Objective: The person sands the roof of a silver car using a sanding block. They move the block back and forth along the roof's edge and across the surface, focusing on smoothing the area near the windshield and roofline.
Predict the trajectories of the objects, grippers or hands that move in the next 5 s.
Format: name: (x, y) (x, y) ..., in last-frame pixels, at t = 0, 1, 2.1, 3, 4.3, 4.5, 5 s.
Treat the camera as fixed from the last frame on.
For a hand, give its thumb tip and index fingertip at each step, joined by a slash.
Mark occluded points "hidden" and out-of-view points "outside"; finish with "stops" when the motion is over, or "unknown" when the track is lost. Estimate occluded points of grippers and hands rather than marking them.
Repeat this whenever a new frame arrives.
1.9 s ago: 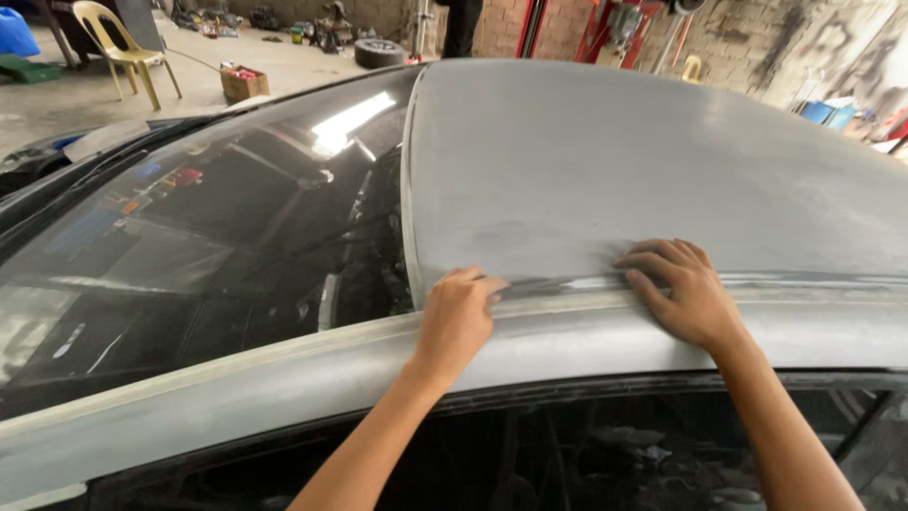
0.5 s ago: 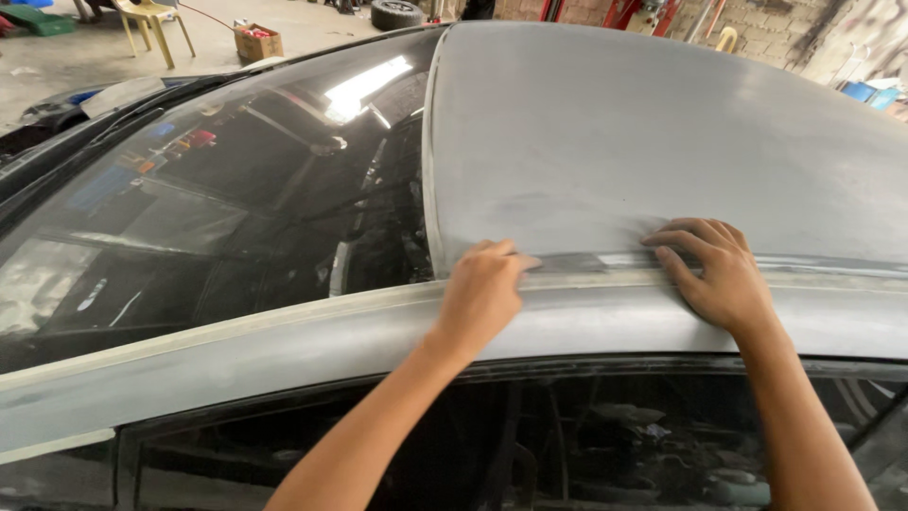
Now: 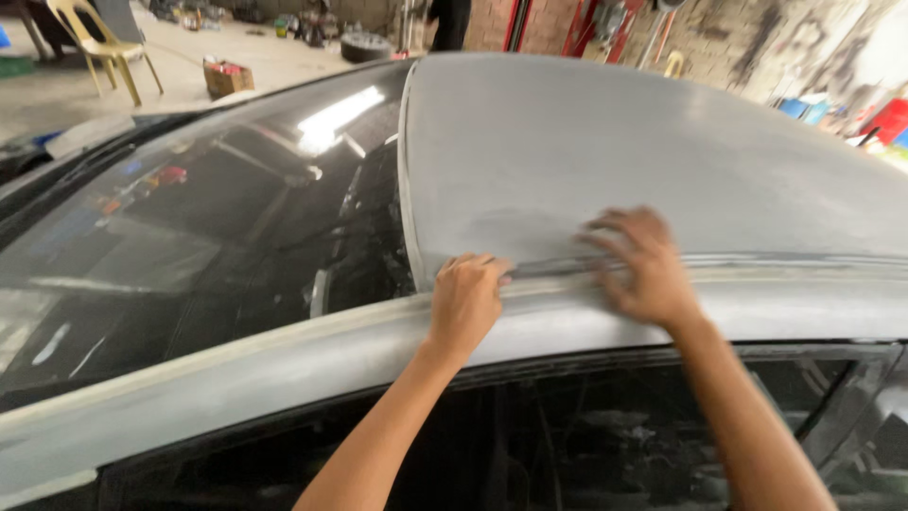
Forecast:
dark grey sanding block: (613, 255) (493, 269) (503, 269) (502, 272) (476, 266) (486, 268) (489, 272)
left hand: (498, 278)/(506, 270) (417, 297)/(427, 285) (434, 301)/(449, 283) (428, 300)/(444, 281) (412, 308)/(431, 287) (408, 304)/(428, 285) (395, 305)/(418, 286)
right hand: (595, 267)/(575, 238) (488, 277)/(487, 267) (496, 273)/(494, 266) (497, 275)/(494, 267) (481, 266)/(483, 263) (479, 273)/(486, 270) (491, 278)/(496, 274)

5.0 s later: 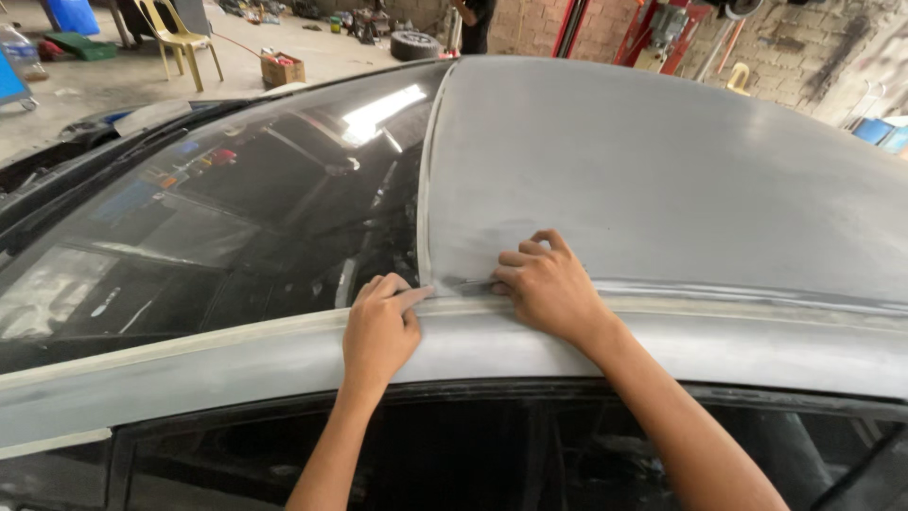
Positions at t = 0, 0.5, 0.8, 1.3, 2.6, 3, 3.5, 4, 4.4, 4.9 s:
dark grey sanding block: (504, 282) (515, 283) (510, 282) (486, 284) (486, 285) (495, 282) (488, 283) stops
right hand: (505, 289)/(510, 285) (498, 292)/(506, 290) (498, 290)/(501, 285) (486, 292)/(492, 287) (473, 295)/(486, 290) (479, 290)/(489, 284) (485, 293)/(496, 286) (478, 291)/(489, 286) stops

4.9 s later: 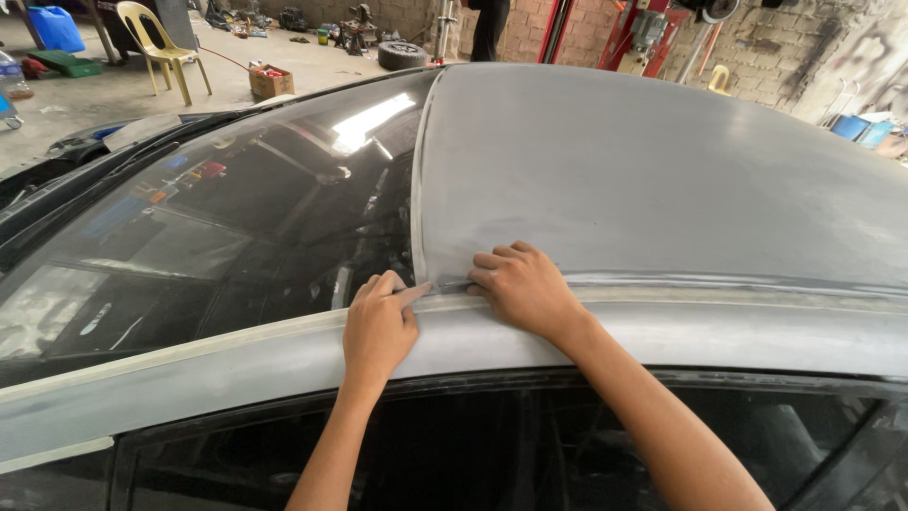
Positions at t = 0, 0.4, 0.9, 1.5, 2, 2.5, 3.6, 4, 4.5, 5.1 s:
dark grey sanding block: (480, 281) (479, 281) (482, 280) (478, 281) (502, 280) (496, 275) (503, 270) (528, 270) (553, 268) (605, 252)
left hand: (401, 307)/(429, 286) (402, 307)/(429, 286) (402, 307)/(429, 286) (400, 306)/(428, 286) (407, 305)/(432, 285) (424, 300)/(443, 278) (386, 285)/(402, 262) (392, 290)/(409, 266) (459, 276)/(474, 253) (492, 265)/(486, 262)
right hand: (473, 291)/(482, 285) (474, 291)/(483, 285) (474, 291)/(483, 286) (474, 290)/(483, 286) (484, 291)/(493, 285) (495, 281)/(503, 277) (500, 273)/(501, 279) (522, 276)/(523, 276) (550, 268)/(552, 273) (592, 255)/(589, 256)

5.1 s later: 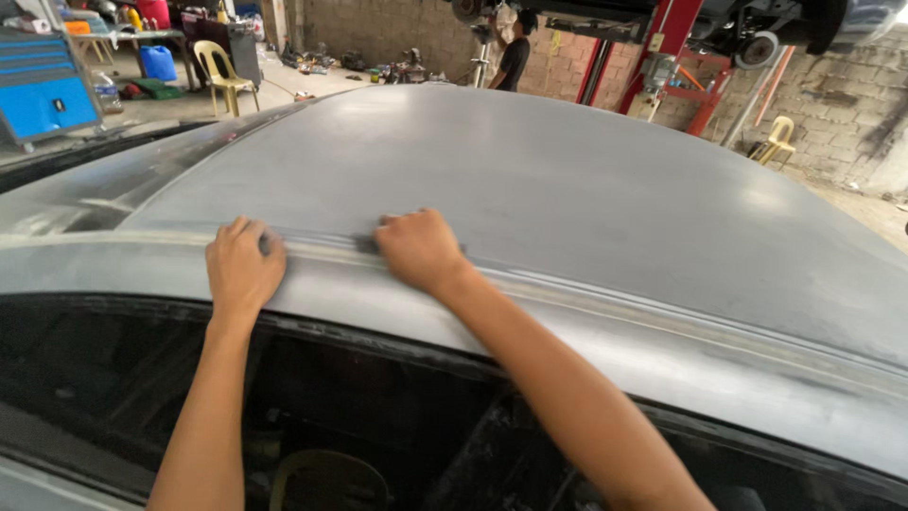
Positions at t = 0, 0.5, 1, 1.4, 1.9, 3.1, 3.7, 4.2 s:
dark grey sanding block: (409, 246) (445, 249) (447, 255) (487, 265) (487, 260) (539, 258) (591, 279) (589, 282)
left hand: (280, 242)/(276, 239) (352, 240)/(361, 231) (355, 253)/(368, 254) (354, 254)/(365, 258) (417, 249)/(426, 250) (397, 260)/(414, 262) stops
right hand: (391, 246)/(392, 248) (421, 258)/(432, 254) (436, 263)/(448, 262) (469, 268)/(482, 269) (484, 262)/(486, 264) (522, 266)/(531, 259) (558, 284)/(569, 277) (551, 286)/(563, 279)

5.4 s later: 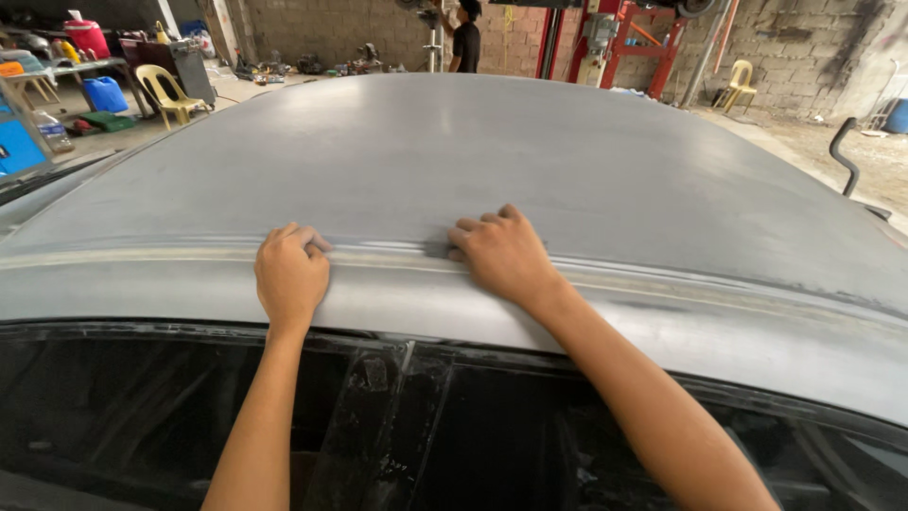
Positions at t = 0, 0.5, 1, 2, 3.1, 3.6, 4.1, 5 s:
dark grey sanding block: (480, 246) (475, 244) (469, 247) (565, 254) (613, 263) (604, 250) (626, 254) (655, 262)
left hand: (307, 250)/(322, 252) (307, 251)/(324, 253) (303, 250)/(320, 251) (322, 248)/(336, 249) (410, 267)/(421, 257) (411, 265)/(423, 255) (424, 264)/(435, 255) (500, 272)/(512, 261)
right hand: (448, 254)/(460, 246) (451, 253)/(461, 248) (444, 252)/(454, 246) (536, 253)/(543, 244) (588, 265)/(599, 260) (586, 259)/(595, 252) (600, 257)/(611, 250) (621, 260)/(628, 258)

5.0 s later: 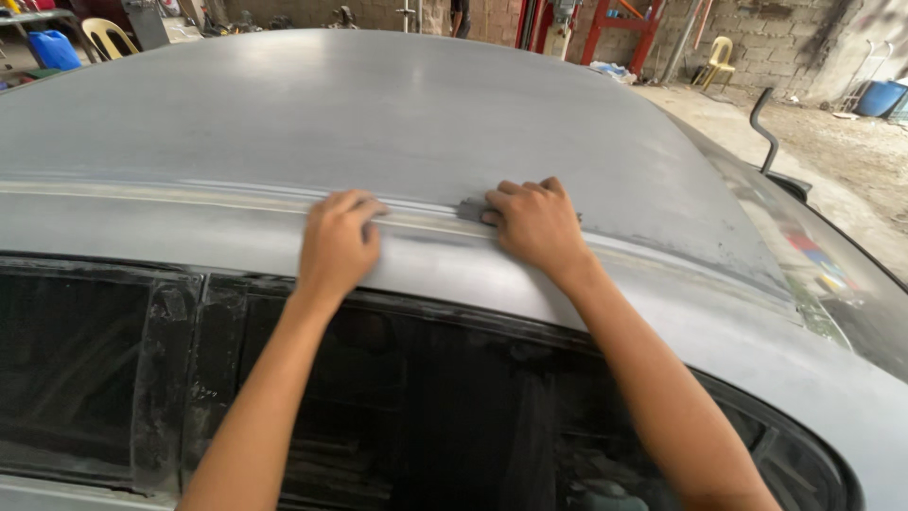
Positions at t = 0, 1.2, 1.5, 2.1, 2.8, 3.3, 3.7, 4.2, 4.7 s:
dark grey sanding block: (514, 214) (564, 228) (555, 226) (630, 250) (655, 263) (633, 253) (642, 251) (653, 257) (610, 253)
left hand: (363, 222)/(376, 211) (377, 221)/(382, 216) (378, 221)/(383, 216) (345, 228)/(351, 223) (545, 283)/(553, 255) (529, 288)/(535, 259) (552, 286)/(554, 256) (548, 281)/(551, 254) (526, 284)/(535, 252)
right hand: (481, 213)/(490, 210) (532, 227)/(543, 223) (539, 229)/(544, 221) (614, 250)/(622, 238) (643, 257)/(657, 258) (620, 261)/(636, 257) (622, 257)/(639, 248) (622, 254)/(642, 252) (601, 256)/(618, 253)

